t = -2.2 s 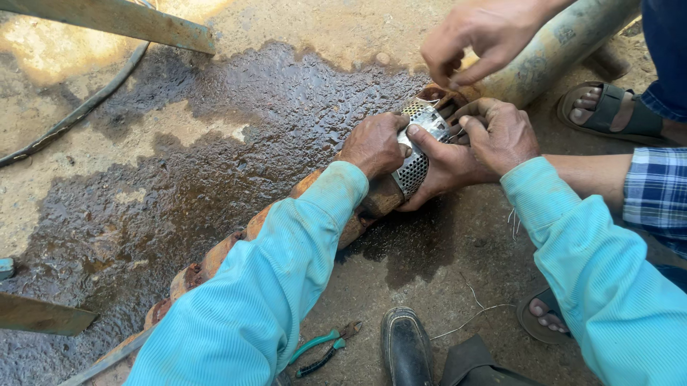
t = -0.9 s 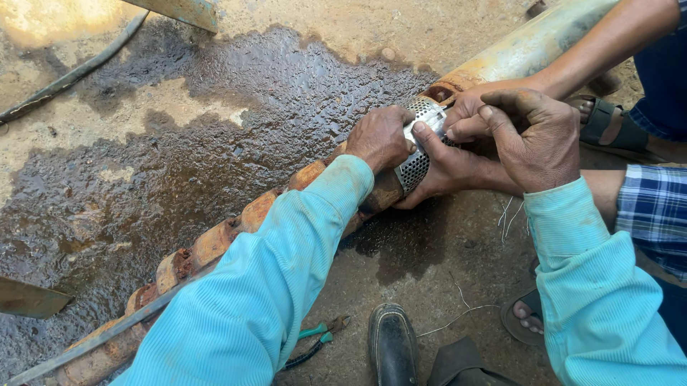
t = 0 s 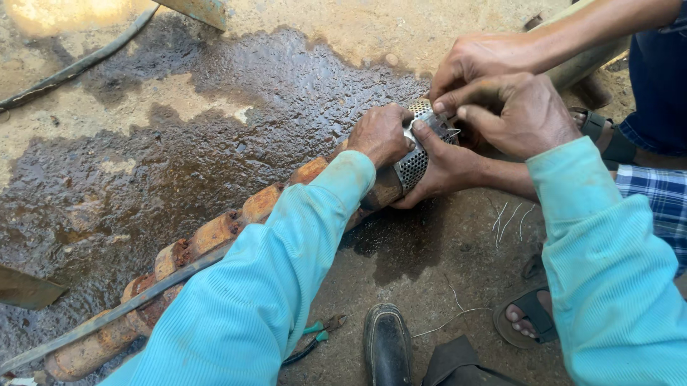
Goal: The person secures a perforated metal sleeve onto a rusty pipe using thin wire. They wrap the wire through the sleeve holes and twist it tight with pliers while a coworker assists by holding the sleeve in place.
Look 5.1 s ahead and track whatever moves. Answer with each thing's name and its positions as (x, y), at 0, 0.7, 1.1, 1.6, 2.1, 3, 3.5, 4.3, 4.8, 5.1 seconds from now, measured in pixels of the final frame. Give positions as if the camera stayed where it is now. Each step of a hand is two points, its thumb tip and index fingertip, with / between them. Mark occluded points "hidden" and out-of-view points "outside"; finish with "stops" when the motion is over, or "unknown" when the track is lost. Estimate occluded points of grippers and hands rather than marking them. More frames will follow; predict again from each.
perforated metal sleeve: (421, 144) (406, 182) (406, 181) (407, 179) (435, 128) (424, 146) (423, 163) (417, 164) (409, 154) (409, 154)
left hand: (412, 139)/(413, 125) (440, 138)/(434, 133) (447, 132)/(437, 129) (436, 132)/(428, 136) (439, 134)/(436, 136) (417, 114)/(418, 123) (460, 102)/(453, 106) (458, 101)/(449, 106) (309, 160)/(311, 146) (315, 181)/(312, 167)
right hand: (465, 112)/(460, 103) (481, 132)/(481, 123) (475, 133)/(475, 119) (446, 124)/(451, 113) (443, 111)/(447, 103) (454, 131)/(448, 126) (441, 146)/(441, 139) (450, 163)/(437, 141) (457, 138)/(470, 139) (442, 128)/(448, 139)

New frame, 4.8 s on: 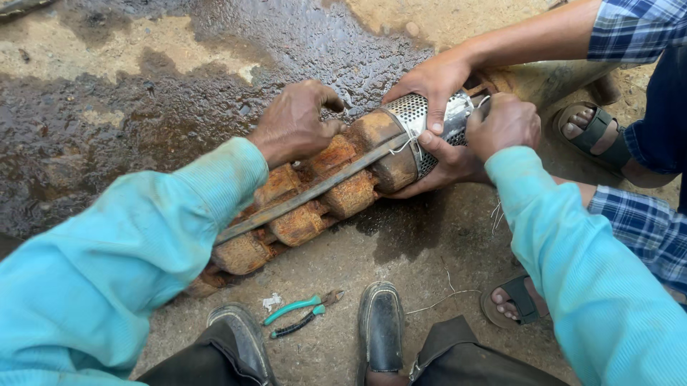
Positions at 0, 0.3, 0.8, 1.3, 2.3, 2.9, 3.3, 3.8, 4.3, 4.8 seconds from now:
thin tie wire: (480, 103) (461, 111) (458, 102) (463, 111) (470, 100) (470, 103) (475, 106) (473, 95) (469, 102) (455, 98)
left hand: (341, 126)/(341, 112) (342, 149)/(336, 135) (338, 153)/(332, 136) (334, 149)/(327, 141) (463, 83)/(453, 84) (469, 93)/(459, 79) (488, 82)/(480, 70) (453, 87)/(459, 79) (451, 100)/(456, 91) (404, 147)/(416, 93)
right hand: (478, 114)/(490, 116) (465, 103)/(468, 115) (470, 121)/(471, 113) (460, 110)/(475, 110) (465, 105)/(474, 99) (460, 110)/(469, 105) (462, 106)/(469, 102) (464, 105)/(471, 100) (465, 115)/(474, 96) (480, 116)/(469, 105)

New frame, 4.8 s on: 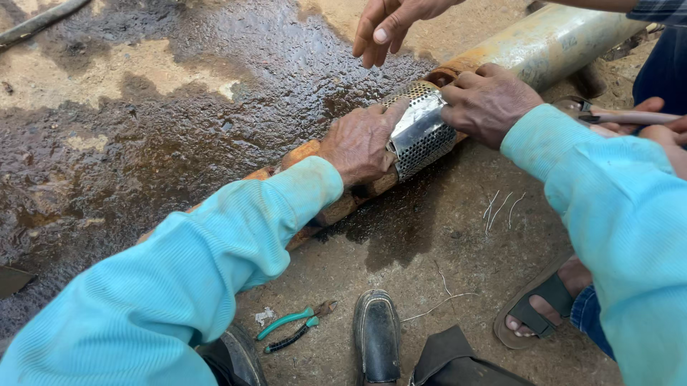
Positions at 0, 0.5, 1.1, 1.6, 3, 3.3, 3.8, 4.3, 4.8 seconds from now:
perforated metal sleeve: (419, 129) (415, 127) (411, 126) (422, 129) (430, 127) (430, 123) (429, 119) stops
thin tie wire: (441, 101) (448, 104) (457, 108) stops
left hand: (389, 154)/(399, 98) (382, 146)/(398, 89) (367, 101)/(359, 109) (417, 88)/(404, 110) (431, 103)/(399, 97) (425, 98)/(398, 107) (408, 107)/(390, 115) (401, 111)/(383, 120) (400, 114)/(379, 117)
right hand: (467, 119)/(457, 108) (442, 107)/(453, 100) (445, 158)/(444, 161) (456, 152)/(425, 133) (442, 125)/(440, 123) (422, 134)/(434, 143) (418, 140)/(424, 142) (471, 112)/(474, 114) (436, 101)/(444, 97)

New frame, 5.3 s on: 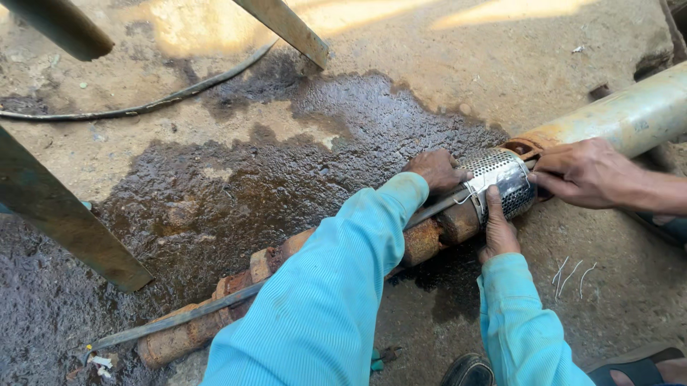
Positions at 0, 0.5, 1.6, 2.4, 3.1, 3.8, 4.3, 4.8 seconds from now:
left hand: (470, 177)/(454, 169) (459, 173)/(452, 168) (456, 167)/(456, 160) stops
right hand: (493, 189)/(484, 196) (502, 201)/(487, 195) (495, 203)/(492, 203) (481, 200)/(485, 204) (474, 208)/(484, 214) unknown

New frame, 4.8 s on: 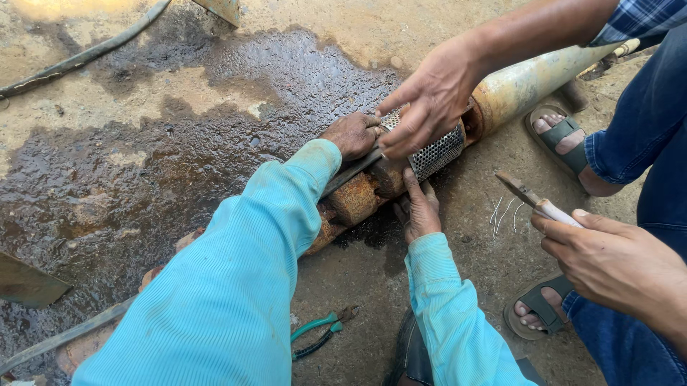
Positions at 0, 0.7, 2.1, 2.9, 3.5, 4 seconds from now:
perforated metal sleeve: (429, 145) (430, 145) (420, 158) (429, 164) (420, 126) (423, 147)
right hand: (408, 175)/(421, 178) (521, 194)/(482, 180) (408, 180)/(415, 178) stops

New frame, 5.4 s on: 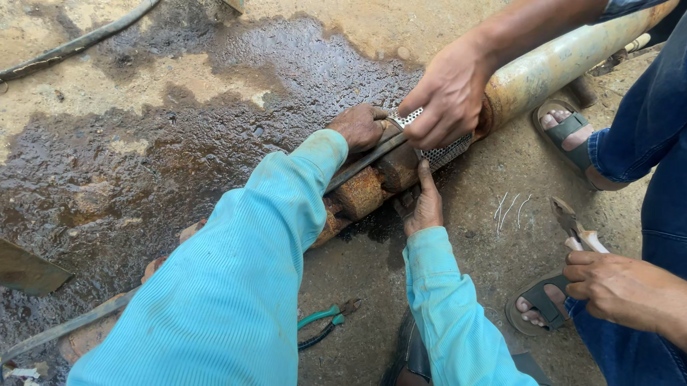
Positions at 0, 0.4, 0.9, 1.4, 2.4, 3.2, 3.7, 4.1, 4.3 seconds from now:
perforated metal sleeve: (438, 146) (439, 142) (444, 143) (444, 139) (442, 135) (436, 127) (438, 127) (438, 128) (440, 132)
right hand: (426, 162)/(416, 165) (428, 162)/(416, 166) (590, 234)/(557, 236) (595, 239)/(569, 234) (582, 222)/(551, 210) (512, 155)/(480, 141) (528, 169)/(495, 153) (526, 172)/(500, 158) (529, 173)/(502, 160)

